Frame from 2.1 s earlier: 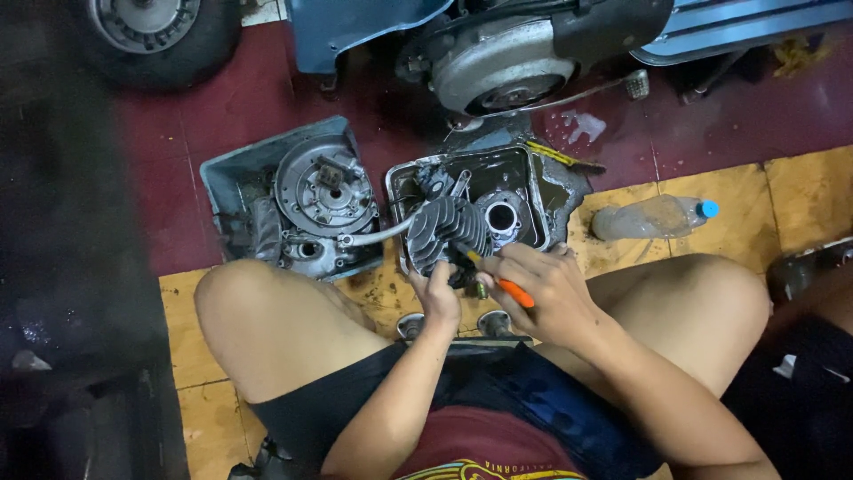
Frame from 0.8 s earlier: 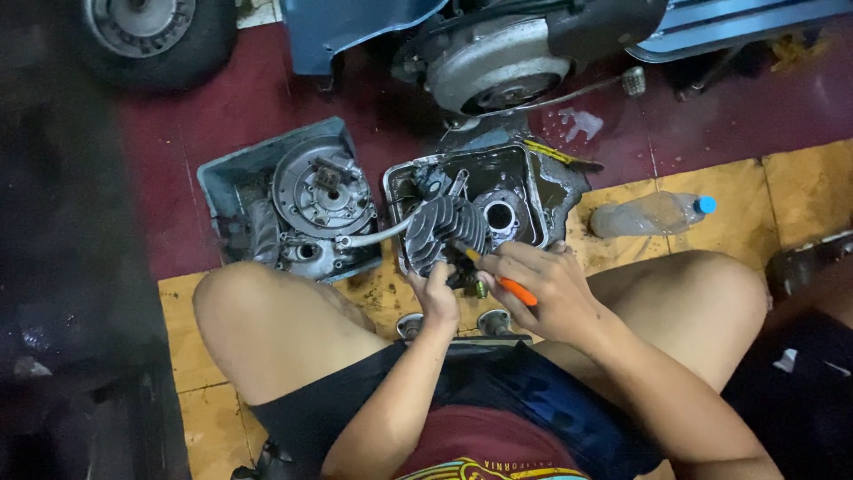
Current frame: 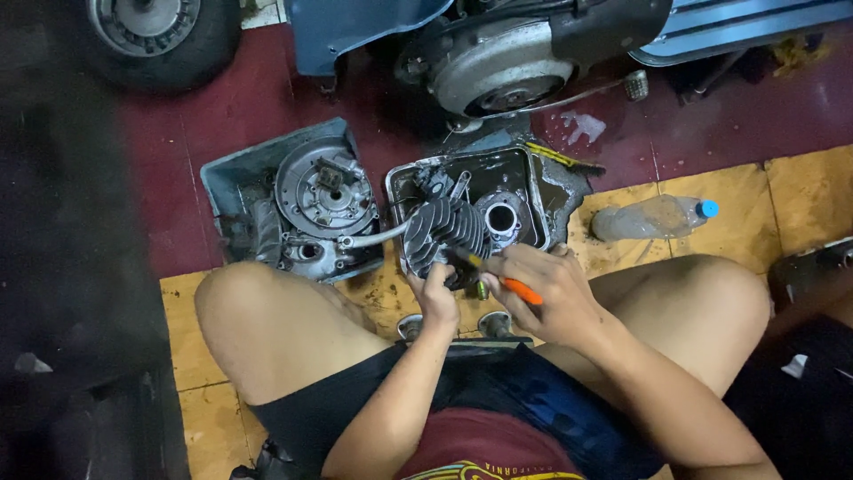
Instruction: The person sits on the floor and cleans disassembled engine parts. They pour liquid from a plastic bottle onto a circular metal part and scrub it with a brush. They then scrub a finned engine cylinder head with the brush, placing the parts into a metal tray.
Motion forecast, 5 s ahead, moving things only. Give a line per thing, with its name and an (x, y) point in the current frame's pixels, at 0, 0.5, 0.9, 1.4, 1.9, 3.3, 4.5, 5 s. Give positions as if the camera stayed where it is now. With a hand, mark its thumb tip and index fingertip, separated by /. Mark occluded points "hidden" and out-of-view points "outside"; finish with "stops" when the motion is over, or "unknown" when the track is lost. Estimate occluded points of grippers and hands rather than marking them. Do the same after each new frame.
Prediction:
finned metal cylinder head: (445, 240) (443, 241) (444, 241) (445, 241) (445, 243) (445, 241) (456, 243) (461, 246)
orange-handled brush: (497, 275) (494, 277) (496, 274) (496, 279) (493, 278) (492, 277) (549, 245) (566, 230)
right hand: (489, 279)/(488, 281) (485, 284)/(493, 292) (485, 280)/(500, 289) (488, 280)/(494, 287) (484, 283)/(494, 292) (484, 291)/(498, 294) (539, 241)/(532, 251) (554, 222)/(548, 235)

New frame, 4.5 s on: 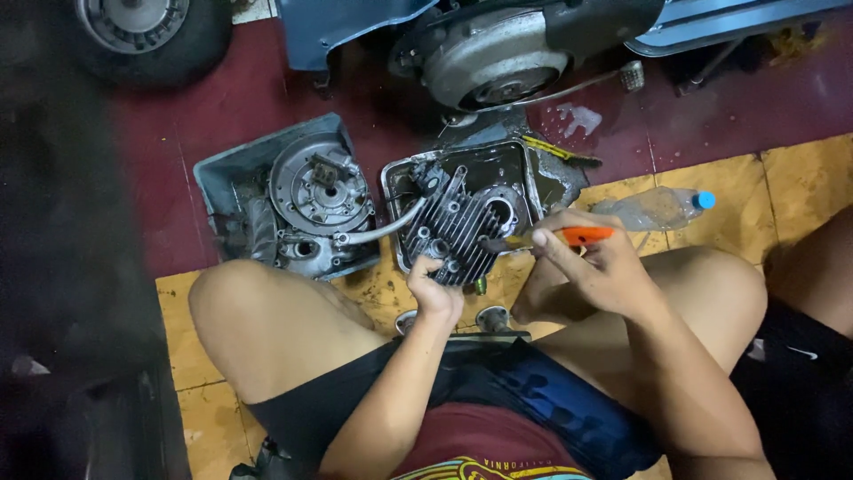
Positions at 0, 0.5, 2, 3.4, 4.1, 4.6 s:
finned metal cylinder head: (453, 239) (459, 242) (457, 244) (472, 250) (465, 245) (455, 243)
orange-handled brush: (546, 240) (563, 224) (550, 231) (590, 213) (562, 226) (551, 217)
right hand: (537, 235)/(530, 246) (552, 217)/(545, 229) (531, 227)/(527, 233) (577, 212)/(573, 212) (553, 223)/(555, 224) (542, 214)/(542, 220)

